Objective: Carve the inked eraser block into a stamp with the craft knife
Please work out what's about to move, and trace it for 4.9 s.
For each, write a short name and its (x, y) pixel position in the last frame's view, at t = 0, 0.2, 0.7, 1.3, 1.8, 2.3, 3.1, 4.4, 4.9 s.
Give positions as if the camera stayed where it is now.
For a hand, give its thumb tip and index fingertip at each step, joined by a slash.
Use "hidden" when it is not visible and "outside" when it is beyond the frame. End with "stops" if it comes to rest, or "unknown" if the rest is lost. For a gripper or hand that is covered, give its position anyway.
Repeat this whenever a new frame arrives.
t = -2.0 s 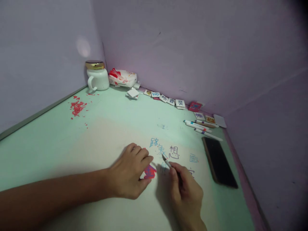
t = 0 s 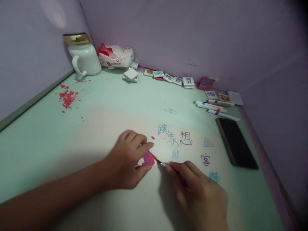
silver craft knife: (173, 169) (173, 171) (173, 172) (172, 171) (172, 172) (172, 171) (173, 173) (171, 163) (173, 165)
right hand: (172, 166)/(170, 168) (170, 166)/(168, 169) (168, 166)/(167, 173) (167, 166)/(166, 172) (168, 166)/(168, 174) (167, 166)/(167, 173) (168, 168)/(169, 177) (165, 160)/(167, 166) (165, 161)/(167, 168)

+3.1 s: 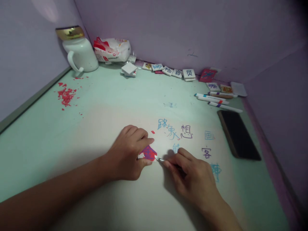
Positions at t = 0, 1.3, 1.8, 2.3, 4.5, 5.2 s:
red and purple inked eraser block: (149, 153) (149, 148) (150, 151) (149, 151) (158, 153) (157, 152)
silver craft knife: (173, 166) (172, 156) (173, 158) (174, 157) hidden (183, 156)
left hand: (149, 156)/(154, 144) (148, 154)/(153, 140) (148, 156)/(153, 143) (148, 157)/(154, 142) (157, 153)/(152, 161) (152, 150)/(149, 160)
right hand: (168, 161)/(170, 169) (165, 153)/(168, 159) (165, 154)/(168, 160) (165, 153)/(170, 161) unknown

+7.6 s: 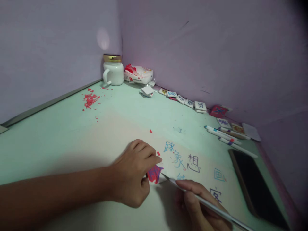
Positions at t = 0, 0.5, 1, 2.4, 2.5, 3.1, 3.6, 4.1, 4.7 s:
red and purple inked eraser block: (154, 174) (156, 174) (157, 174) (159, 176) (159, 176) (162, 175) (163, 174) (160, 176) (159, 177)
silver craft knife: hidden hidden (206, 200) (207, 191) (207, 190) (223, 204) (214, 208) (186, 193) (183, 196)
left hand: (142, 181)/(163, 166) (145, 180)/(165, 165) (147, 181)/(164, 168) (151, 176)/(165, 166) (151, 176)/(165, 165) (152, 180)/(164, 166) (155, 178)/(167, 166) (158, 178)/(168, 166) (158, 180)/(166, 169)

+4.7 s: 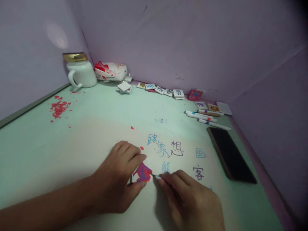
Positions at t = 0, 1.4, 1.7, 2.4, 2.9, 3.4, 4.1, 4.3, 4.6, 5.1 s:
right hand: (166, 180)/(162, 185) (167, 182)/(167, 193) (169, 182)/(165, 190) (165, 179)/(169, 190) (165, 181)/(171, 189) (166, 180)/(167, 188) (164, 180)/(168, 189) (164, 182)/(169, 190) (164, 185)/(169, 193) (165, 187)/(171, 196)

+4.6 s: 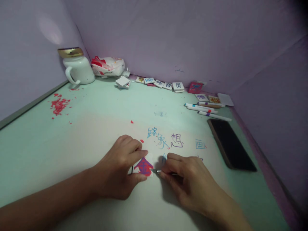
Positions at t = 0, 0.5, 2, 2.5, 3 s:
silver craft knife: (171, 174) (171, 175) hidden hidden (170, 157)
left hand: (144, 169)/(149, 156) (144, 170)/(150, 157) (142, 175)/(140, 165) (143, 177)/(140, 165) (143, 172)/(146, 160)

